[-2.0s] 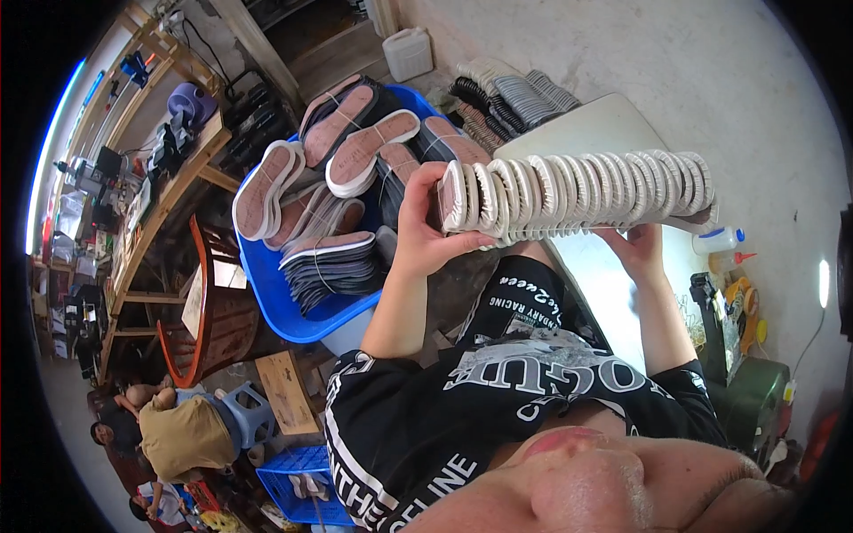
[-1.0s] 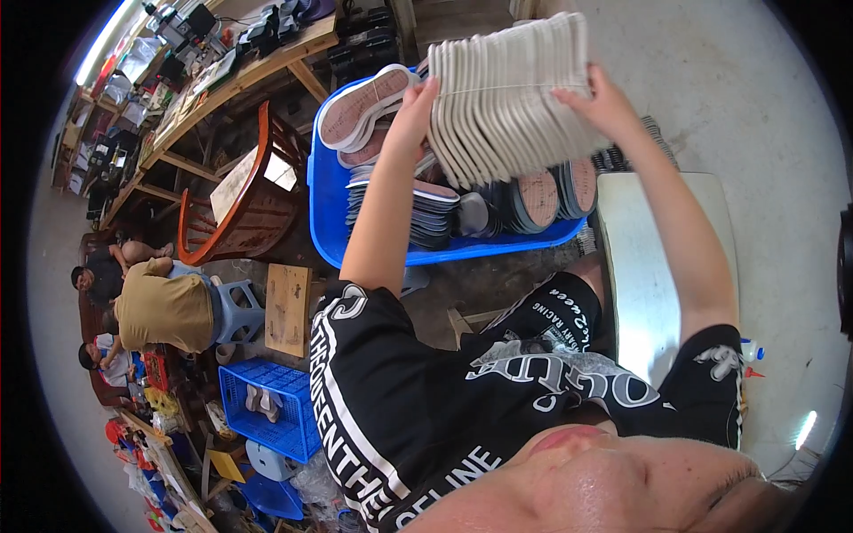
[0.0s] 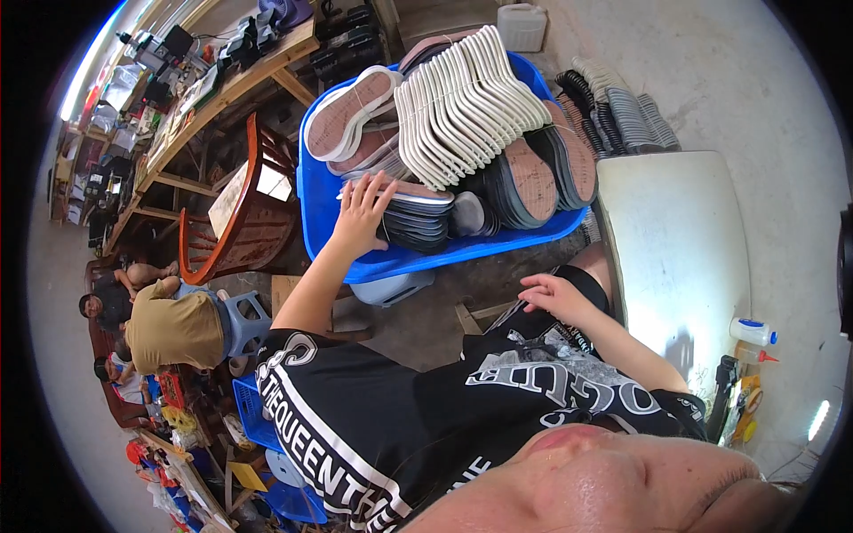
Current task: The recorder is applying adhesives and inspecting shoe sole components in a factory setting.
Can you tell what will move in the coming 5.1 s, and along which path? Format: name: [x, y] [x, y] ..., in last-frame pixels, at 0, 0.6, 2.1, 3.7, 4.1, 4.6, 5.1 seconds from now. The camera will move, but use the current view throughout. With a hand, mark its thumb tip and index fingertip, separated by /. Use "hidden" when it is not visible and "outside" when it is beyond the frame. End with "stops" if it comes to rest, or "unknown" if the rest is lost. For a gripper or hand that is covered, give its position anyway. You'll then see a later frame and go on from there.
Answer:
stack of dark-edged insoles: [411, 216] [406, 225] [667, 305] [699, 295] [695, 276] [686, 252] [695, 268]
thin rubber band: hidden hidden [645, 286] [683, 274] [666, 252] [663, 242] [684, 258]
left hand: [380, 247]/[393, 184] [381, 238]/[391, 189] [648, 310]/[633, 248] [645, 312]/[666, 273] [629, 291]/[674, 241] [637, 256]/[672, 216] [674, 246]/[657, 253]
right hand: [526, 295]/[521, 282] [567, 292]/[564, 275] [635, 347]/[639, 310] [653, 308]/[657, 291] [661, 306]/[665, 297] [664, 294]/[673, 284] [668, 279]/[679, 278]

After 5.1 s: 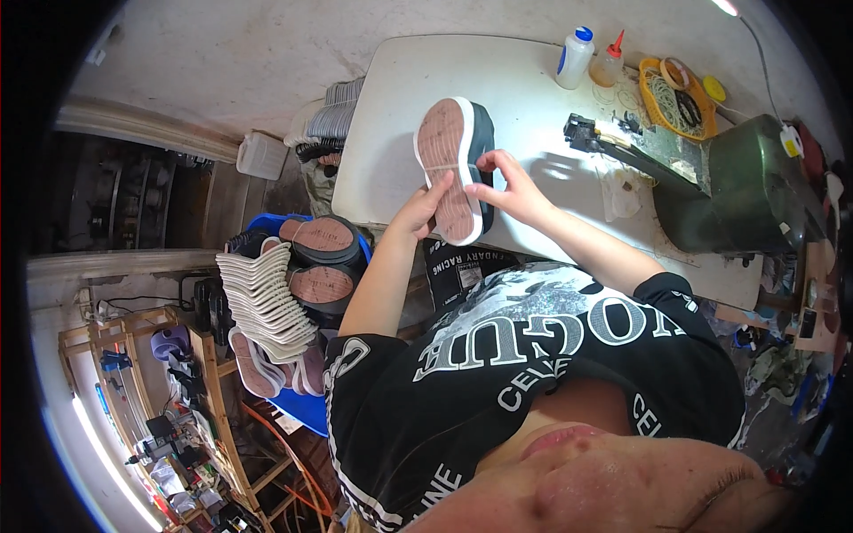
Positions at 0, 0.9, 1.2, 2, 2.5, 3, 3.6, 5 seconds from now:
stack of dark-edged insoles: [456, 167] [421, 160] [422, 164] [469, 180] [465, 180] [457, 177] stops
pink insole with dark edging: hidden hidden hidden hidden [507, 181] [512, 180] [572, 175] [558, 200]
left hand: [440, 169]/[460, 174] [374, 156]/[399, 142] [390, 157]/[412, 146] [429, 174]/[452, 165] [403, 162]/[429, 157] [387, 154]/[385, 157] [488, 156]/[483, 140] [439, 171]/[406, 155]
right hand: [471, 192]/[483, 169] [507, 271]/[508, 267] [504, 184]/[502, 174] [509, 172]/[502, 171] [511, 173]/[507, 171] [505, 172]/[514, 183] [595, 188]/[581, 175] [560, 193]/[568, 198]

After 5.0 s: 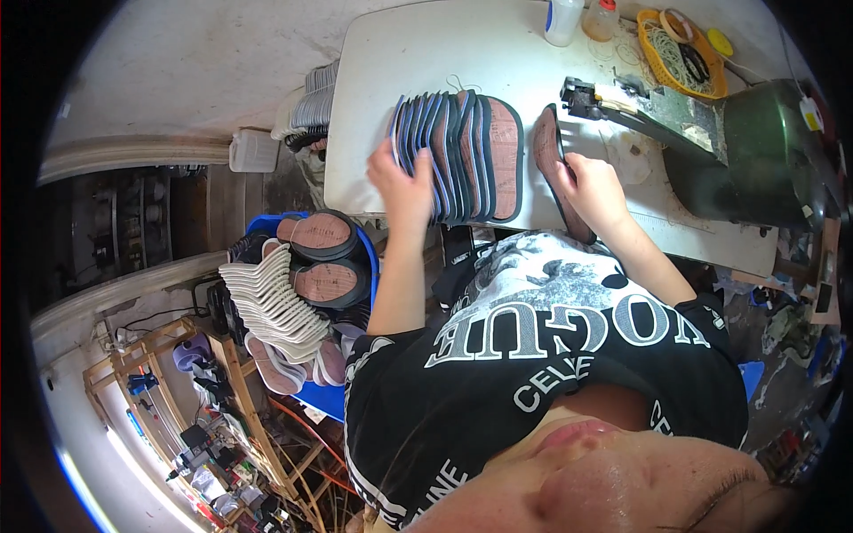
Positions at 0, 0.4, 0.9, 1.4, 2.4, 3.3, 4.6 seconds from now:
stack of dark-edged insoles: [446, 157] [451, 158] [448, 158] [448, 156] [438, 142] stops
pink insole with dark edging: [560, 173] [521, 164] [511, 160] [512, 160] [530, 151] [579, 119] [590, 113]
left hand: [429, 154]/[391, 141] [410, 164]/[395, 164] [408, 172]/[394, 169] [404, 172]/[387, 169] [513, 131]/[500, 102] [569, 69]/[564, 59] [579, 59]/[574, 58]
right hand: [561, 166]/[570, 169] [528, 151]/[529, 148] [508, 153]/[511, 144] [513, 163]/[515, 154] [563, 181]/[555, 168] [599, 181]/[578, 184] [605, 175]/[586, 185]

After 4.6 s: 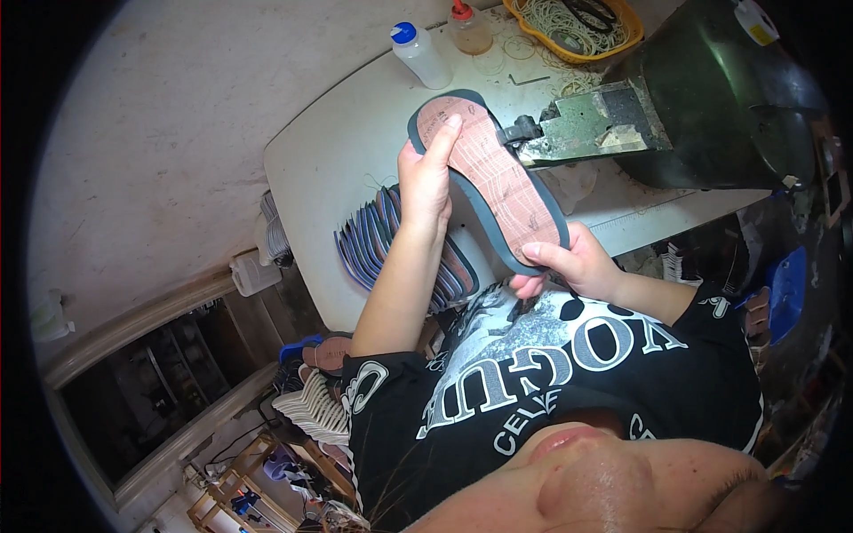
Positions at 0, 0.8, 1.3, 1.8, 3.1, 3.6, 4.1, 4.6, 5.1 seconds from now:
pink insole with dark edging: [490, 180] [470, 157] [446, 188] [491, 236] [486, 166] [475, 164] [462, 165] [455, 162] [482, 203]
left hand: [454, 120]/[453, 114] [478, 156]/[464, 127] [479, 165]/[453, 166] [488, 160]/[477, 191] [479, 148]/[454, 132] [476, 154]/[469, 136] [461, 147]/[452, 137] [460, 146]/[449, 143] [477, 161]/[465, 187]
right hand: [529, 247]/[516, 261] [501, 167]/[478, 183] [504, 158]/[480, 181] [500, 163]/[491, 180] [508, 217]/[492, 214] [509, 180]/[487, 181] [503, 162]/[481, 167] [500, 160]/[483, 167] [494, 168]/[488, 173]

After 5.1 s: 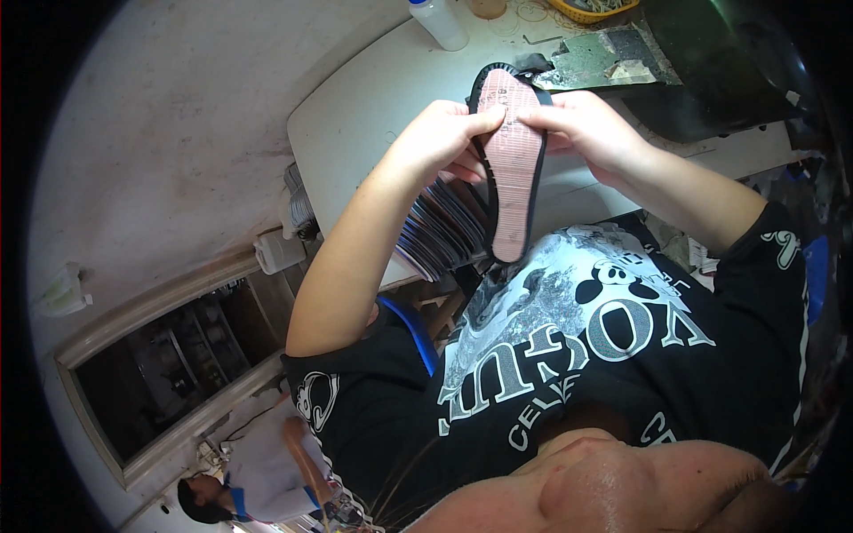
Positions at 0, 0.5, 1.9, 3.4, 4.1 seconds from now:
pink insole with dark edging: [510, 157] [523, 146] [465, 166] [488, 127] [495, 151]
pink insole with dark edging: [475, 205] [475, 205] hidden hidden [468, 185]
left hand: [505, 112]/[492, 142] [495, 110]/[480, 144] [483, 157]/[478, 147] [445, 76]/[434, 76] [468, 201]/[449, 178]
right hand: [523, 117]/[517, 126] [529, 142]/[518, 144] [541, 120]/[543, 117] [529, 161]/[538, 188] [498, 203]/[520, 193]

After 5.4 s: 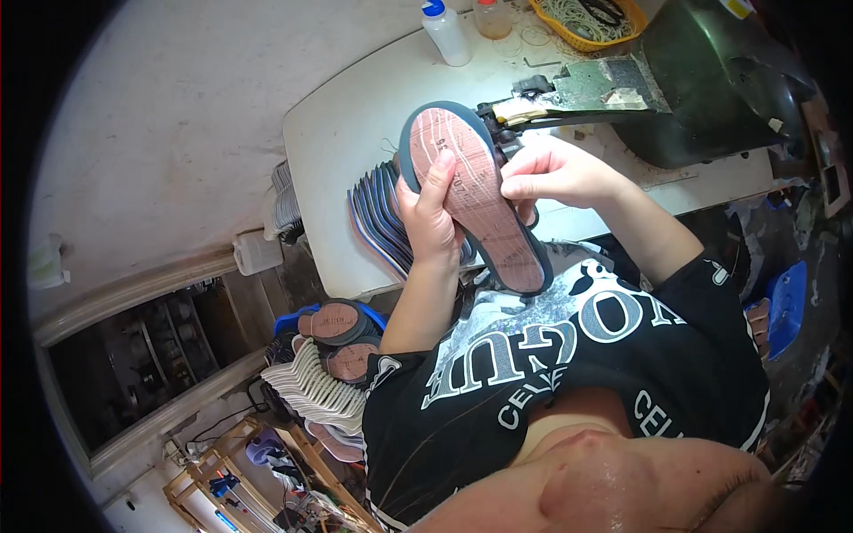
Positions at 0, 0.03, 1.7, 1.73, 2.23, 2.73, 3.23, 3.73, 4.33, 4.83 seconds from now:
pink insole with dark edging: [475, 197] [472, 195] [489, 117] [489, 116] [466, 152] [525, 190] [531, 150] [502, 119] [496, 114] [483, 124]
left hand: [444, 156]/[443, 137] [444, 154]/[440, 136] [491, 113]/[478, 92] [492, 112]/[477, 90] [499, 118]/[469, 122] [516, 118]/[496, 155] [504, 87]/[469, 123] [504, 120]/[490, 101] [495, 101]/[504, 78] [483, 112]/[473, 100]
right hand: [509, 191]/[490, 197] [507, 188]/[493, 198] [516, 122]/[489, 139] [516, 121]/[490, 139] [526, 111]/[507, 137] [532, 122]/[522, 144] [567, 203]/[552, 197] [517, 139]/[502, 138] [517, 128]/[496, 142] [524, 121]/[502, 141]

